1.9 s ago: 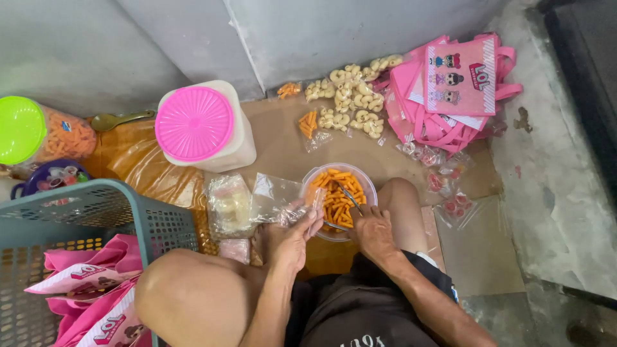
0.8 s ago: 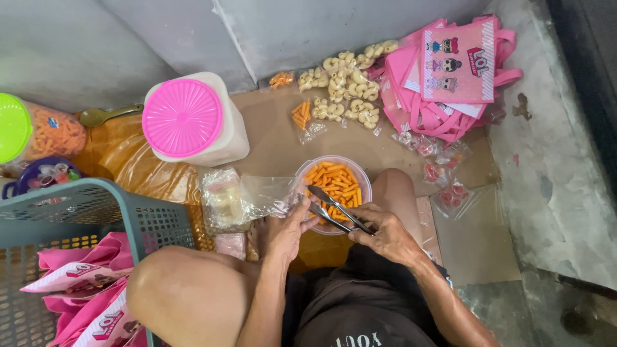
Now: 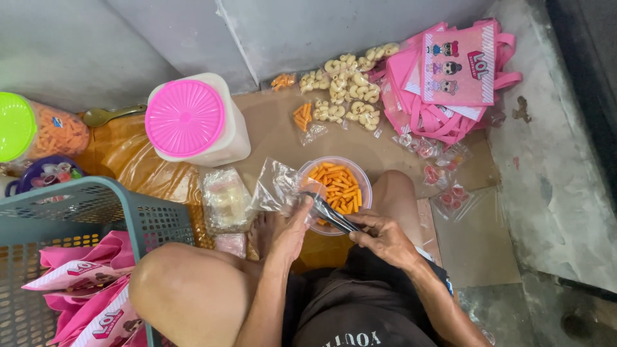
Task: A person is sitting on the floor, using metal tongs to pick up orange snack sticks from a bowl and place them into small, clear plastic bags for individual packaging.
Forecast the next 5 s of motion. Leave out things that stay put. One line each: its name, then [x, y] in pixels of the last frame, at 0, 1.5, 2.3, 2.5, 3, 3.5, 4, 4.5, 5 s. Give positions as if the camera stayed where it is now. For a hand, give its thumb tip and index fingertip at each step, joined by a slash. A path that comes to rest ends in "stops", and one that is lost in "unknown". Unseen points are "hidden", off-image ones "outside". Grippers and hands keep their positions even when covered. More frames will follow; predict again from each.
metal tongs: [335, 216] [352, 191] [331, 216] [335, 201] [348, 175] [315, 208] [345, 179] [320, 206] [340, 200]
small clear plastic zip bag: [282, 190] [268, 206] [272, 204] [270, 205] [271, 202] stops
left hand: [314, 195]/[305, 189] [261, 183]/[267, 190] [267, 184]/[280, 193] [265, 183]/[277, 193] [263, 184]/[274, 193] [271, 183]/[282, 192] stops
right hand: [351, 237]/[343, 218] [372, 205]/[369, 195] [345, 233]/[343, 220] [349, 222]/[350, 208] [367, 185]/[368, 186] [334, 227]/[333, 215] [362, 186]/[361, 188] [346, 215]/[341, 216] [352, 216]/[353, 199]

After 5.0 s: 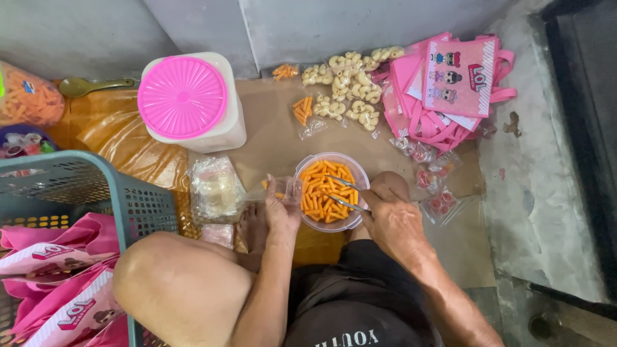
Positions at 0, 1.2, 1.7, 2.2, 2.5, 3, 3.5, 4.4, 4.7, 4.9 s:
metal tongs: [348, 196] [352, 190] [324, 201] [340, 198] [325, 181] [343, 194] [341, 196] [321, 213] [324, 208] [324, 209]
small clear plastic zip bag: [274, 190] [273, 189] [289, 187] [267, 188] [267, 189] [267, 191] [266, 189] [273, 189] [275, 180] [278, 180]
left hand: [273, 174]/[279, 181] [270, 173]/[275, 181] [295, 174]/[300, 177] [264, 177]/[268, 178] [266, 176]/[269, 178] [263, 176]/[268, 181] [257, 175]/[264, 181] [266, 173]/[275, 179] [273, 171]/[280, 173] [269, 175]/[283, 173]
right hand: [360, 213]/[361, 196] [376, 202]/[372, 203] [336, 215]/[333, 204] [350, 216]/[350, 200] [334, 196]/[337, 188] [355, 209]/[351, 195] [352, 213]/[351, 198] [331, 231]/[332, 217] [338, 224]/[332, 212] [333, 224]/[329, 207]

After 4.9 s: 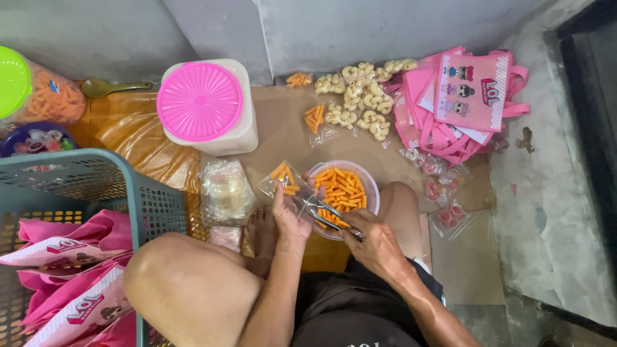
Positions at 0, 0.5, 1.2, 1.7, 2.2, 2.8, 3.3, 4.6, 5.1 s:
metal tongs: [333, 217] [343, 218] [343, 215] [349, 212] [344, 212] [334, 204] [336, 216] [349, 200] [353, 200]
small clear plastic zip bag: [287, 186] [276, 192] [287, 189] [281, 191] stops
left hand: [279, 181]/[292, 180] [262, 181]/[275, 182] [281, 177]/[289, 179] [280, 180]/[281, 183] [277, 179]/[280, 184] [279, 181]/[282, 186] [277, 181]/[278, 186] [286, 180]/[285, 187] [284, 179]/[285, 185]
right hand: [341, 232]/[338, 215] [354, 231]/[355, 222] [356, 228]/[353, 217] [369, 223]/[361, 215] [366, 216]/[360, 218] [356, 223]/[354, 213] [347, 225]/[350, 221] [370, 212]/[364, 211] [379, 212]/[374, 211]

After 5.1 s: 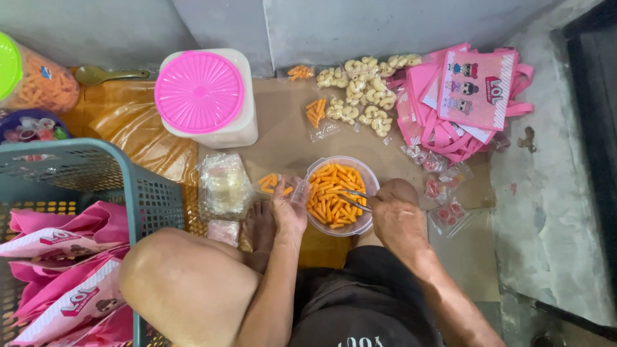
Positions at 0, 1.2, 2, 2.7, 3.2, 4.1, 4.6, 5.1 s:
metal tongs: [355, 199] [348, 216] [358, 212] [346, 212] [348, 221] [349, 196] [331, 211] [344, 215]
small clear plastic zip bag: [281, 187] [282, 187] [278, 185] [291, 179] [291, 180] [282, 187] [293, 185] [289, 180]
left hand: [285, 175]/[286, 181] [286, 181]/[289, 176] [278, 177]/[282, 174] [310, 180]/[309, 168] [279, 180]/[299, 168] [280, 175]/[284, 173] [287, 179]/[297, 180] [301, 180]/[311, 167]
right hand: [381, 211]/[375, 209] [360, 232]/[360, 220] [372, 230]/[372, 217] [355, 233]/[357, 218] [357, 242]/[360, 221] [370, 204]/[368, 206] [344, 228]/[340, 216] [361, 237]/[361, 214]

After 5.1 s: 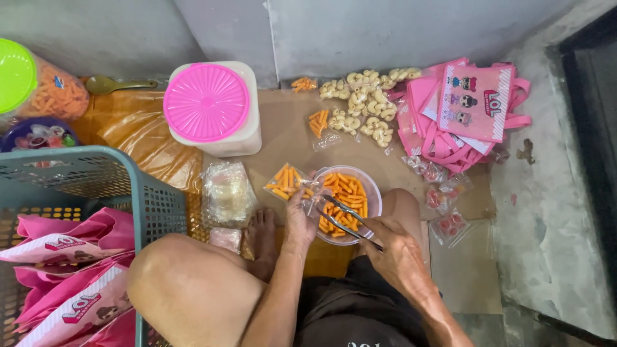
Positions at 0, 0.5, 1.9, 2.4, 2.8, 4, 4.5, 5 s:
metal tongs: [347, 220] [391, 198] [399, 193] [370, 225] [352, 213] [350, 203] [357, 212] [331, 211]
small clear plastic zip bag: [293, 186] [314, 188] [329, 189] [287, 193] [285, 196] [284, 195] [282, 195] [289, 192]
left hand: [305, 185]/[315, 173] [327, 198]/[332, 181] [346, 208]/[341, 180] [285, 182]/[290, 181] [279, 181]/[287, 182] [293, 187]/[293, 186] [289, 187]/[290, 185] [300, 184]/[304, 185]
right hand: [364, 242]/[363, 219] [400, 227]/[404, 211] [402, 214]/[395, 213] [374, 240]/[380, 226] [362, 227]/[365, 213] [364, 225]/[364, 211] [371, 230]/[373, 217] [343, 231]/[346, 217]

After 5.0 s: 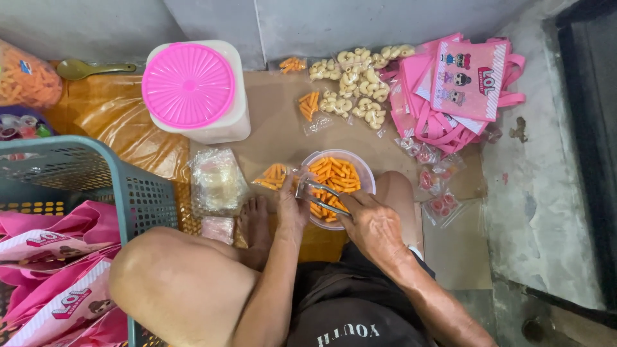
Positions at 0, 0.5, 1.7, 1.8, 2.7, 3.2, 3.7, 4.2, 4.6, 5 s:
metal tongs: [324, 198] [332, 197] [341, 196] [344, 195] [368, 218] [389, 237] stops
small clear plastic zip bag: [281, 179] [275, 181] [291, 176] [296, 174] [313, 175] [307, 186] [347, 186] [350, 210] [352, 208] [353, 205]
left hand: [292, 171]/[295, 171] [285, 170]/[285, 169] [297, 170]/[300, 163] [303, 169]/[304, 160] [317, 168]/[333, 162] [292, 176]/[294, 160] [259, 195]/[294, 162] [354, 203]/[354, 196] [354, 197]/[350, 201] [356, 198]/[354, 198]
right hand: [337, 217]/[339, 203] [345, 216]/[349, 206] [340, 221]/[351, 194] [337, 206]/[353, 179] [346, 193]/[343, 184] [372, 183]/[368, 182] [385, 184]/[377, 183] [376, 203]/[381, 181] [378, 193]/[384, 181] [373, 191]/[385, 178]

